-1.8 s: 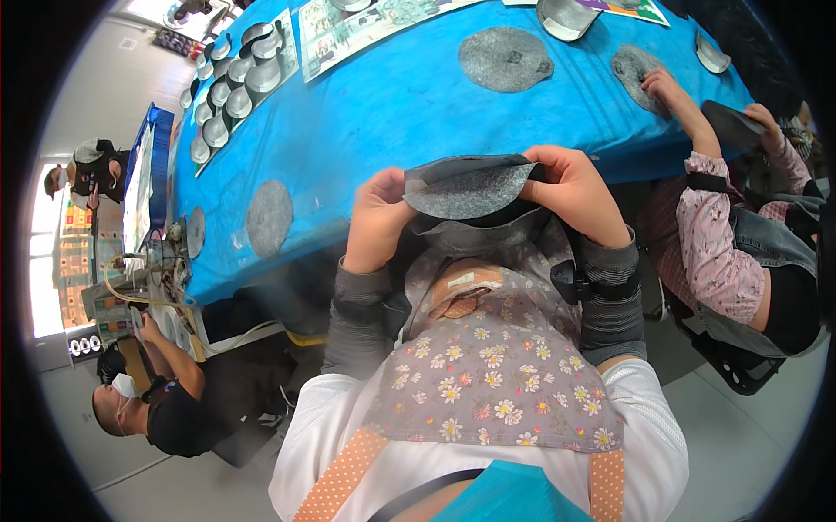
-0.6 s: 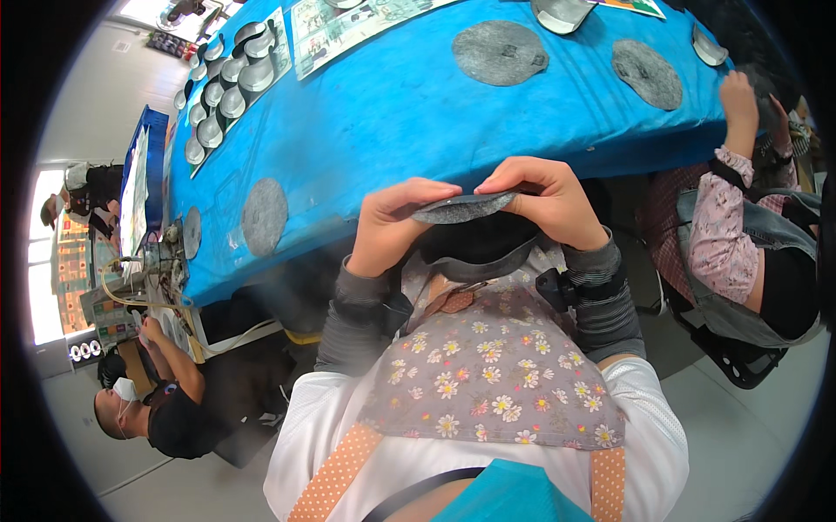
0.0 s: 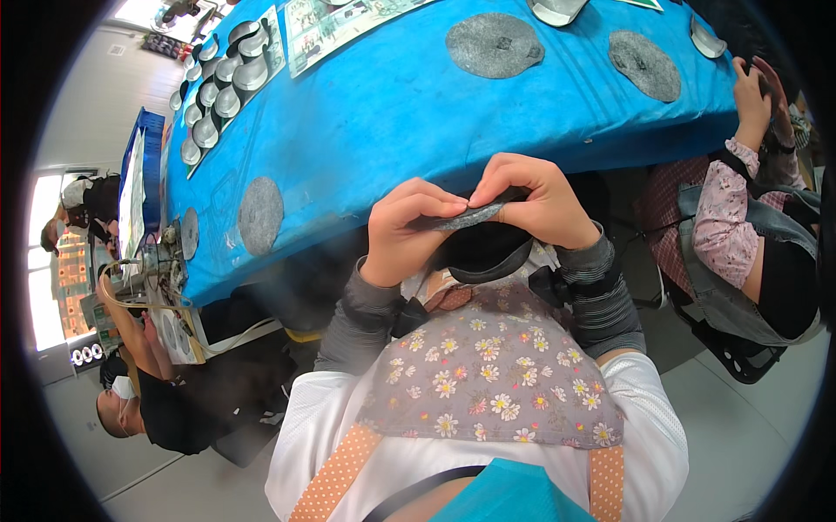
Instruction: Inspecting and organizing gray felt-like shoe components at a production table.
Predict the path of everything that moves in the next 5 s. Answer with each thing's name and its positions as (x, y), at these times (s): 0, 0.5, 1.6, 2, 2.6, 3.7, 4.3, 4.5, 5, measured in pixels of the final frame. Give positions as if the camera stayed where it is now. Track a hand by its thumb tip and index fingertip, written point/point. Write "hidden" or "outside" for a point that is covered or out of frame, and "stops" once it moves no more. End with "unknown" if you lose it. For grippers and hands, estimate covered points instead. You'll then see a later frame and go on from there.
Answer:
black shoe toe piece with gray lining: (478, 239) (472, 214) (468, 233) (458, 248) (466, 263) (475, 247) (472, 223) (461, 206) (463, 222)
left hand: (459, 219)/(462, 202) (434, 198)/(441, 187) (426, 206)/(425, 193) (434, 208)/(433, 197) (431, 225)/(438, 204) (440, 217)/(442, 218) (421, 202)/(432, 228) (431, 185)/(436, 183) (418, 198)/(428, 181)
right hand: (486, 209)/(480, 200) (511, 151)/(474, 153) (506, 197)/(494, 187) (491, 209)/(475, 191) (496, 213)/(474, 197) (486, 191)/(484, 191) (501, 164)/(499, 197) (486, 177)/(495, 197) (497, 191)/(511, 209)

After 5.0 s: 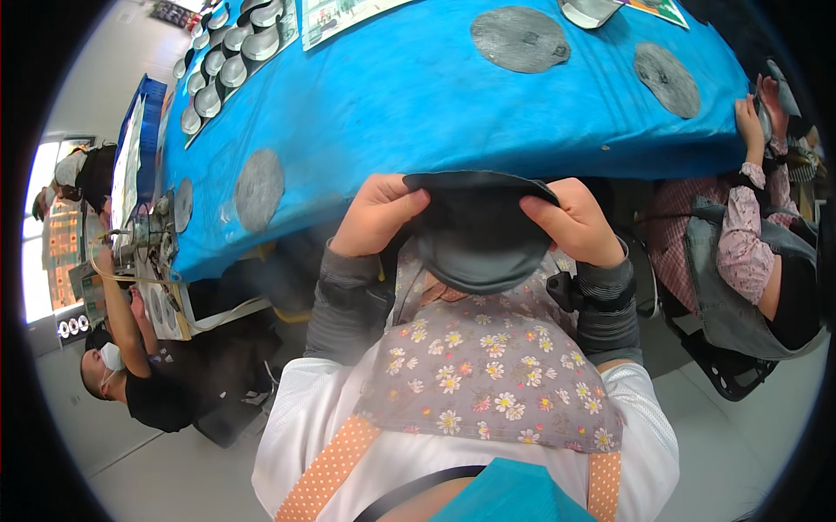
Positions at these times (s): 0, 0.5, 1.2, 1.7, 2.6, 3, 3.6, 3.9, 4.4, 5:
black shoe toe piece with gray lining: (481, 230) (482, 214) (474, 227) (472, 220) (440, 115) (450, 112) (445, 114) (464, 112) (456, 129) (453, 208)
left hand: (436, 199)/(447, 181) (450, 201)/(441, 163) (423, 189)/(439, 182) (398, 185)/(430, 208) (429, 146)/(446, 175) (452, 158)/(454, 191) (451, 159)/(463, 169) (465, 167)/(471, 197) (452, 186)/(455, 219) (441, 270)/(445, 267)
right hand: (521, 203)/(531, 221) (524, 182)/(527, 205) (525, 200)/(540, 218) (523, 205)/(534, 228) (478, 162)/(490, 181) (486, 150)/(489, 203) (475, 156)/(483, 208) (487, 156)/(484, 203) (474, 165)/(474, 207) (478, 127)/(457, 130)

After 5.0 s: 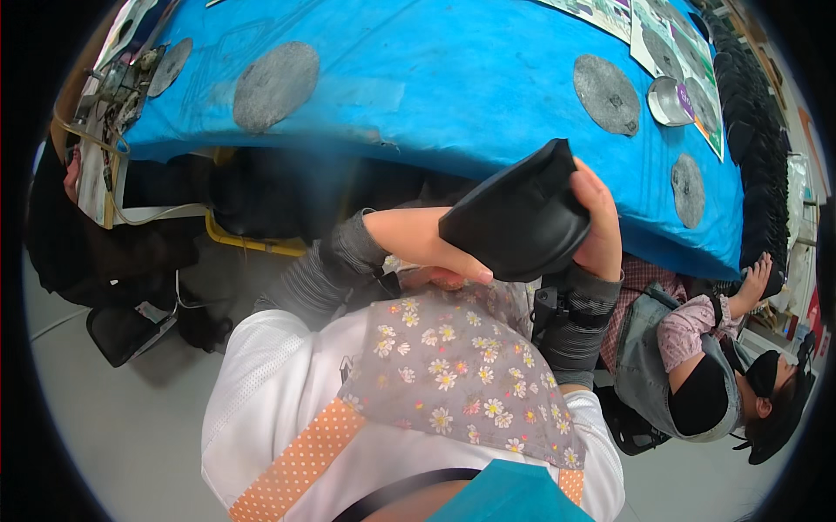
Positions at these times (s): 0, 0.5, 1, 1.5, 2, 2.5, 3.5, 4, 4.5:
black shoe toe piece with gray lining: (520, 219) (480, 240) (427, 265) (376, 218) hidden hidden hidden hidden hidden
gray felt oval: (277, 86) (277, 86) (277, 86) (277, 86) (277, 86) (268, 133) (511, 157) (509, 162) (589, 147)
left hand: (485, 269)/(479, 264) (456, 234)/(461, 238) (390, 270)/(417, 245) (334, 211)/(339, 226) (272, 169)/(271, 173) (240, 138)/(235, 121) (522, 170)/(525, 119) (527, 170)/(514, 98) (515, 151)/(528, 141)
right hand: (579, 170)/(552, 156) (512, 218)/(512, 209) (459, 244)/(464, 230) (450, 190)/(439, 197) (464, 211)/(451, 205) (482, 216)/(470, 206) (571, 200)/(569, 154) (536, 185)/(532, 187) (615, 179)/(610, 153)

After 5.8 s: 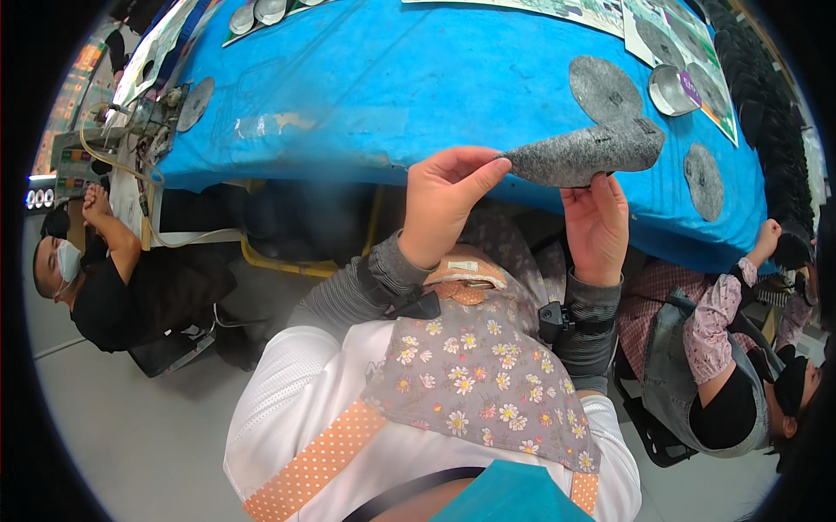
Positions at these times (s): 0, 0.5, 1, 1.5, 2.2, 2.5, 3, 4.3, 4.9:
gray felt oval: (584, 153) (553, 148) (547, 151) (542, 145) (559, 121) (552, 123) (553, 131) (538, 152) (542, 135)
black and silver toe cap: outside outside outside outside outside outside outside (405, 53) (405, 53)
left hand: (499, 165)/(498, 153) (485, 145)/(486, 143) (483, 147)/(482, 145) (482, 146)/(484, 145) outside outside outside outside outside
right hand: (602, 175)/(593, 158) (585, 169)/(581, 171) (580, 172)/(575, 172) (573, 164)/(565, 167) (583, 144)/(589, 147) (577, 143)/(586, 143) (572, 147)/(579, 146) (571, 158)/(581, 142) (572, 151)/(582, 140)

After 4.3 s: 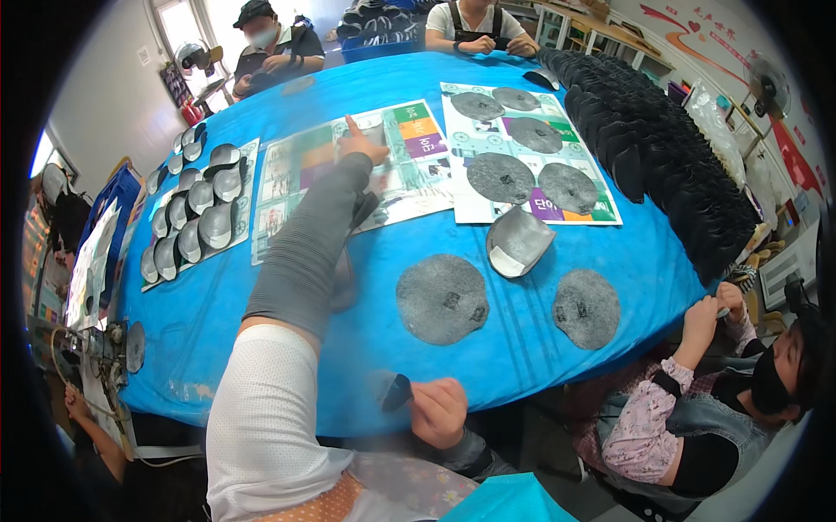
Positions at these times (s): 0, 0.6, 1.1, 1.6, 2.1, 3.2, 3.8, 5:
gray felt oval: (389, 390) (390, 376) (393, 373) (394, 372) (404, 369) (419, 361) (415, 363) (422, 354)
black and silver toe cap: (370, 134) (269, 247) (329, 327) stops
colorful printed board: (379, 174) (379, 174) (379, 174) (349, 167) (185, 192) (170, 317) (175, 317) (56, 325)
left hand: (391, 146)/(343, 113) (265, 272)/(246, 204) (278, 293)/(265, 240) (261, 201)/(263, 206) (142, 294)/(132, 264) (188, 431)/(167, 407) (185, 436)/(169, 409) (59, 386)/(61, 350)
right hand: (413, 393)/(411, 384) (411, 388)/(412, 381) (409, 385)/(410, 383) (408, 386)/(410, 386) (413, 380)/(408, 378) (429, 376)/(426, 371) (426, 377)/(425, 373) (433, 369)/(435, 370)

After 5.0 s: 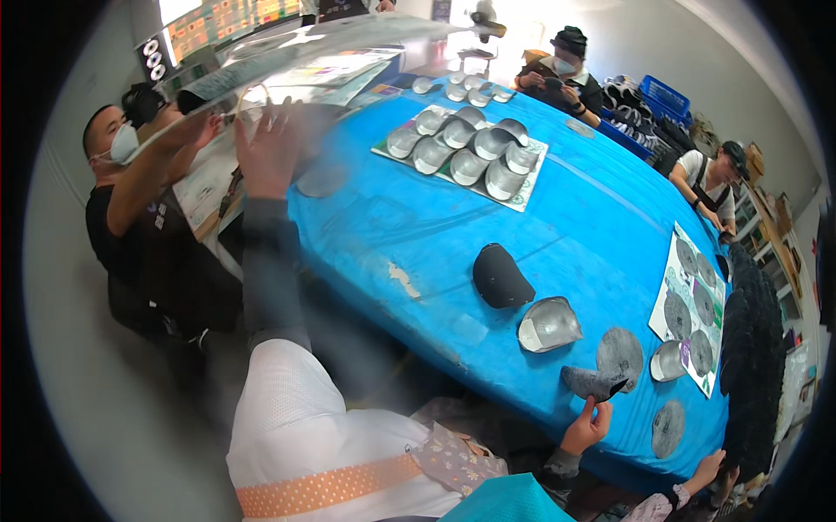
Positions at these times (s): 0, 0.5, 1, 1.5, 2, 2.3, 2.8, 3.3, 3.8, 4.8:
gray felt oval: (592, 384) (591, 384) (588, 382) (587, 383) (585, 384) (617, 374) (541, 201) (518, 184) (529, 185) (667, 281)
colorful printed board: (307, 81) (324, 81) (346, 82) (375, 85) stops
printed board with six felt ovals: (320, 52) (343, 122) (449, 163) (561, 182) (561, 188) (465, 195) (345, 217) (343, 221) (343, 222) (457, 148)
printed board with rows of toe caps: (464, 153) (464, 153) (464, 153) (464, 153) (464, 153) (464, 153) (464, 153) (464, 153) (480, 129) (618, 238)
left hand: (244, 117)/(284, 101) (367, 148)/(370, 133) (453, 228)/(456, 219) (575, 241)/(582, 242) (549, 243)/(559, 238) (398, 274)/(411, 261) (291, 330)/(296, 300) (293, 345)/(287, 303) (298, 342)/(291, 301) (421, 186)/(406, 176)
right hand: (590, 397)/(590, 399) (588, 398)/(591, 394) (586, 397)/(592, 398) (586, 396)/(590, 399) (584, 397)/(589, 399) (619, 384)/(616, 377) (555, 199)/(551, 201) (536, 188)/(535, 192) (540, 185)/(536, 185) (680, 284)/(680, 288)

